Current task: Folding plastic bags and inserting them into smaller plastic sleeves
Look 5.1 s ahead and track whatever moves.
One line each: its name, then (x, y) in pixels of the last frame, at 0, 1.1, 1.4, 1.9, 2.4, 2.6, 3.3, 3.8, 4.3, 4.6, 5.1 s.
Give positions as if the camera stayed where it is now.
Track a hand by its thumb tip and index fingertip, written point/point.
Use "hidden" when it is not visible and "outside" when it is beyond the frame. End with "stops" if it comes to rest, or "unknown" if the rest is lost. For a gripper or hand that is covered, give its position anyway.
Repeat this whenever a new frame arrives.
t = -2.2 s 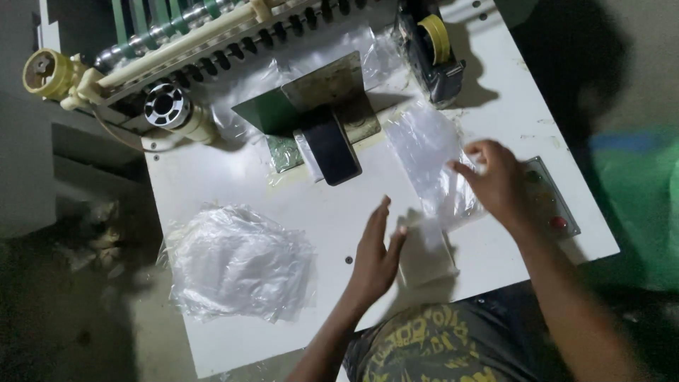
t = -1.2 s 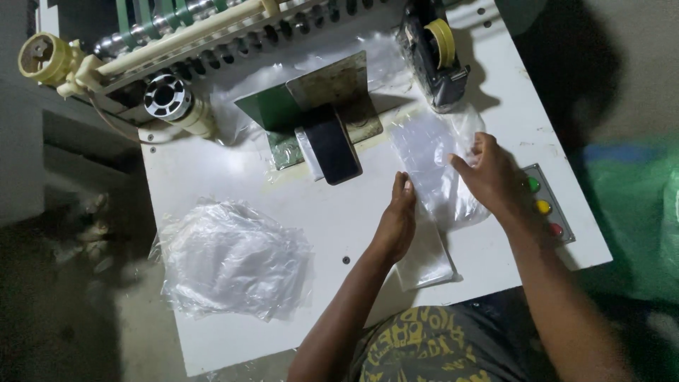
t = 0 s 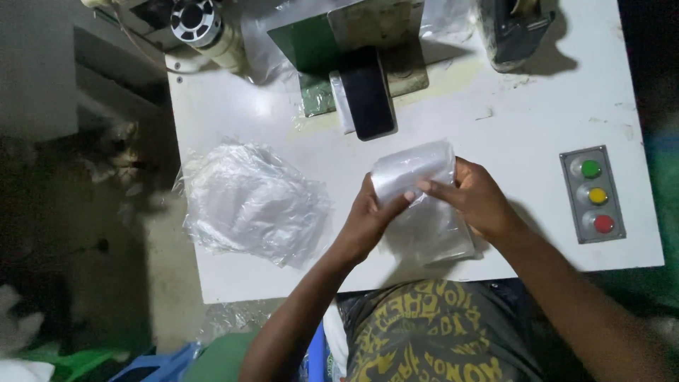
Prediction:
stack of clear plastic bags: (416, 186) (403, 306) (398, 262) (398, 241) (437, 209) (394, 269) (409, 236) (421, 216) (404, 217) (407, 209) (415, 233)
small clear plastic sleeve: hidden hidden hidden hidden (308, 236) (354, 235) (343, 216) (421, 216) (404, 217) (407, 209) (414, 223)
left hand: (422, 194)/(402, 170) (373, 323)/(367, 282) (363, 251)/(358, 234) (328, 245)/(319, 210) (299, 229)/(304, 227) (380, 266)/(378, 245) (389, 222)/(392, 216) (407, 241)/(398, 209) (402, 233)/(385, 196) (400, 226)/(386, 193) (408, 226)/(399, 209)
right hand: (418, 188)/(418, 175) (443, 298)/(416, 286) (416, 252)/(415, 246) (397, 248)/(392, 228) (432, 215)/(426, 201) (400, 268)/(388, 247) (408, 222)/(407, 218) (423, 213)/(413, 209) (412, 226)/(405, 201) (412, 223)/(407, 189) (416, 223)/(411, 206)

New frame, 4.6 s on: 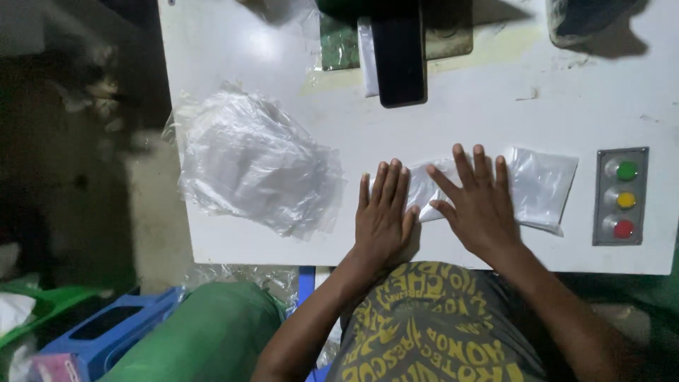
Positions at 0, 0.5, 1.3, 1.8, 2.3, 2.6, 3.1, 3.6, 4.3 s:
stack of clear plastic bags: (426, 191) (429, 216) (439, 202) (430, 195) (430, 174) (448, 172) (523, 206) (542, 184) hidden
small clear plastic sleeve: (426, 191) (430, 205) (439, 202) (430, 195) (430, 174) (448, 172) (523, 206) (542, 184) hidden
left hand: (416, 208)/(407, 171) (422, 208)/(414, 188) (419, 196)/(429, 189) (417, 213)/(432, 200) (416, 194)/(425, 178) (457, 208)/(460, 197) (521, 192)/(537, 186) (541, 207)/(500, 171) (380, 129)/(380, 97)
right hand: (429, 206)/(429, 169) (433, 207)/(430, 187) (458, 178)/(458, 163) outside (559, 75)/(555, 76) (469, 198)/(471, 184) (520, 217)/(513, 223) (550, 203)/(532, 207) outside/(669, 171)

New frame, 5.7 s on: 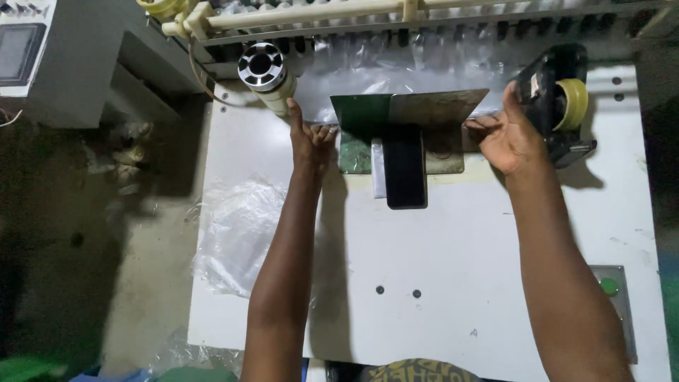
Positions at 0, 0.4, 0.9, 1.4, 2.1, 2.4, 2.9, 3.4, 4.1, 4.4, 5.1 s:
stack of clear plastic bags: (334, 83) (342, 81) (275, 102) (394, 242) (412, 278) (441, 354) (422, 357) (408, 342) (444, 312) (437, 314) (369, 291)
stack of clear plastic bags: (462, 74) (474, 75) (507, 148) (507, 233) stops
left hand: (290, 102)/(312, 109) (344, 87)/(344, 92) (269, 131)/(259, 113) (391, 273)/(399, 252) (425, 292)/(403, 277) (414, 369)/(416, 360) (402, 371)/(415, 375) (395, 331)/(393, 323) (339, 296)/(331, 262) (305, 279)/(302, 277) (325, 296)/(327, 289)
right hand: (513, 85)/(484, 99) (466, 85)/(473, 90) (505, 188)/(520, 156) (503, 309)/(507, 232) (419, 285)/(426, 269) (455, 372)/(444, 353) outside/(438, 342) (434, 353)/(420, 333) (448, 312)/(450, 303) (445, 313)/(443, 305) (378, 306)/(376, 279)

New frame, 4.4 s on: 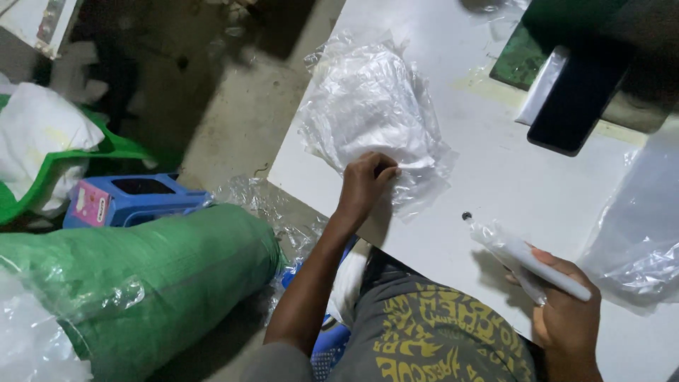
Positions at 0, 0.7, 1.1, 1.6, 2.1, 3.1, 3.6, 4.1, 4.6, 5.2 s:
stack of clear plastic bags: (527, 262) (468, 205) (496, 265) (534, 241) (511, 200) (505, 246) (488, 252) (475, 277) (519, 237) (531, 224)
small clear plastic sleeve: (408, 175) (415, 168) (446, 220) (492, 190) (509, 197) (505, 246) (493, 245) (475, 277) (519, 237) (531, 224)
left hand: (397, 171)/(395, 168) (421, 192)/(425, 187) (480, 246)/(492, 243) (544, 259)/(563, 240) (564, 278)/(574, 276) (514, 254)/(532, 214) (510, 245)/(519, 204) (509, 265)/(520, 253) (560, 234)/(580, 230) (538, 249)/(572, 253)
right hand: (537, 265)/(537, 258) (477, 225)/(486, 199) (522, 287)/(516, 254) (582, 304)/(585, 249) (565, 259)/(554, 244) (490, 269)/(527, 227) (535, 256)/(550, 231) (528, 271)/(526, 266) (620, 241)/(626, 226) outside

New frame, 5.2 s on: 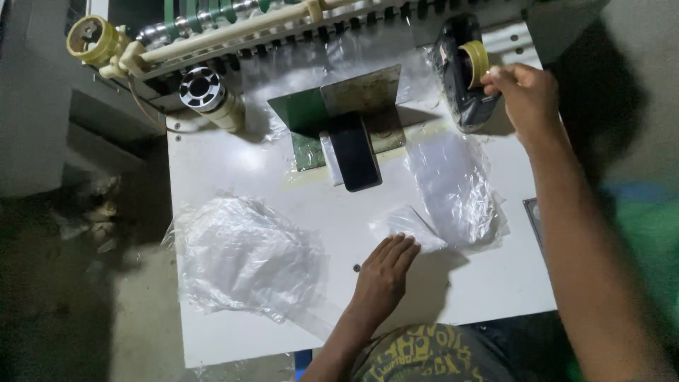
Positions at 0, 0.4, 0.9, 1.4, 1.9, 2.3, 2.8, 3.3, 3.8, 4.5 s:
stack of clear plastic bags: (412, 230) (417, 229) (448, 268) (454, 279) stops
stack of clear plastic bags: (454, 188) (454, 188) (454, 188) (450, 187) (426, 175) (443, 354) (419, 326) (419, 263) (399, 268) (294, 316)
small clear plastic sleeve: (412, 230) (417, 229) (448, 268) (454, 279) stops
small clear plastic sleeve: (315, 316) (315, 316) (315, 316) (315, 316) (315, 316) (315, 316) (315, 316) (315, 316) (283, 336) (290, 348)
left hand: (401, 255)/(417, 243) (419, 257)/(426, 246) (436, 257)/(442, 244) (415, 199)/(407, 192) (432, 223)/(419, 211) (410, 334)/(418, 328) (400, 322)/(401, 328) (358, 302)/(345, 272) (295, 347)/(265, 345) (236, 372)/(256, 351)
right hand: (494, 71)/(486, 82) (467, 179)/(463, 157) (449, 258)/(477, 233) (457, 179)/(470, 166) (439, 214)/(449, 195) (462, 355)/(446, 338) (445, 341)/(421, 322) (426, 272)/(423, 261) (400, 282)/(387, 264) (299, 303)/(288, 305)

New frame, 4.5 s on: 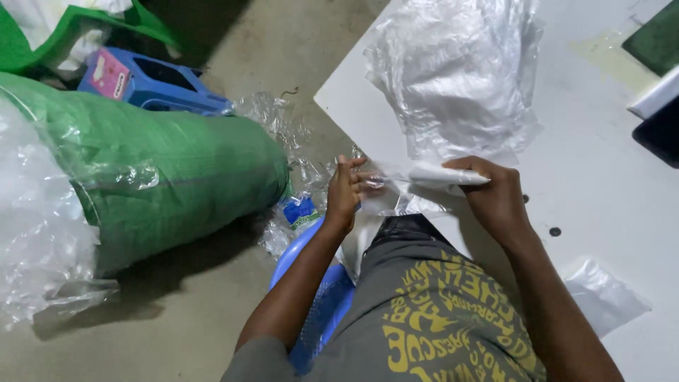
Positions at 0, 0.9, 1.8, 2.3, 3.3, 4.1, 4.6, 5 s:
stack of clear plastic bags: (440, 178) (610, 294) (612, 231) (598, 264) (590, 257) (558, 284) outside outside
small clear plastic sleeve: (384, 186) (549, 257) (568, 217) (562, 253) (555, 244) (523, 271) (652, 205) (632, 234)
left hand: (345, 157)/(365, 159) (542, 259)/(556, 259) (585, 297)/(643, 316) (568, 264)/(604, 221) (564, 242)/(588, 195) (558, 255)/(584, 248) (650, 219)/outside (629, 254)/(663, 252)
right hand: (455, 174)/(447, 166) (605, 288)/(592, 271) (606, 261)/(595, 230) (593, 258)/(591, 238) (587, 253)/(615, 234) (563, 265)/(565, 262) outside outside

